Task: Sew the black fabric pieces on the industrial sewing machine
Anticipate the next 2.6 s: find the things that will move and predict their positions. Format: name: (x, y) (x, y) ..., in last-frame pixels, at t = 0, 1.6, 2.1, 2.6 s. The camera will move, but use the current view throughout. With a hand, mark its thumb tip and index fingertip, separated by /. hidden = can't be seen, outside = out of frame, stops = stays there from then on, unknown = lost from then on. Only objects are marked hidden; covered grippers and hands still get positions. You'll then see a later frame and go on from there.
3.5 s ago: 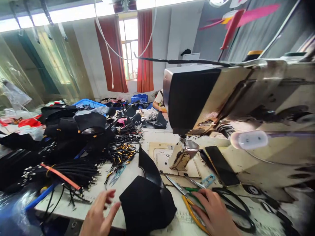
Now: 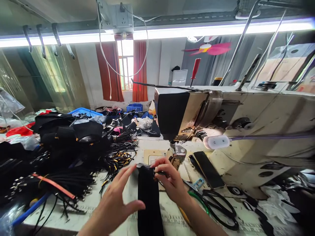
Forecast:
black fabric piece: (149, 199) hidden hidden (166, 186)
scissors with green and yellow handles: (193, 196) (193, 196) (194, 197) (258, 205)
right hand: (156, 173)/(155, 173) outside (205, 222)/(192, 204) (254, 212)/(238, 200)

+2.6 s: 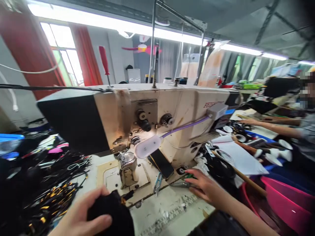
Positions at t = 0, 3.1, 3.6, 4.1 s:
black fabric piece: (112, 214) (127, 170) (128, 170) (129, 173)
scissors with green and yellow handles: (188, 183) (181, 162) stops
right hand: (188, 186)/(179, 181) (135, 175)/(131, 169) unknown

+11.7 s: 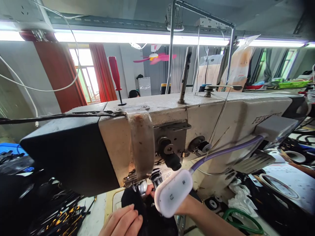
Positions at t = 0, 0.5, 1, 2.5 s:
black fabric piece: hidden (149, 219) (151, 224) (139, 216)

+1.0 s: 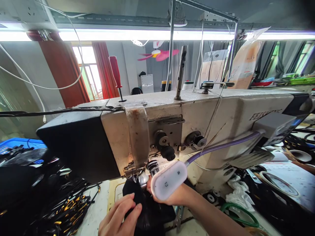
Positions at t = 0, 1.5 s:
black fabric piece: (149, 211) (138, 203)
left hand: (129, 207)/(141, 208) (129, 202)/(137, 201)
right hand: (152, 194)/(148, 193) (145, 195)/(136, 195)

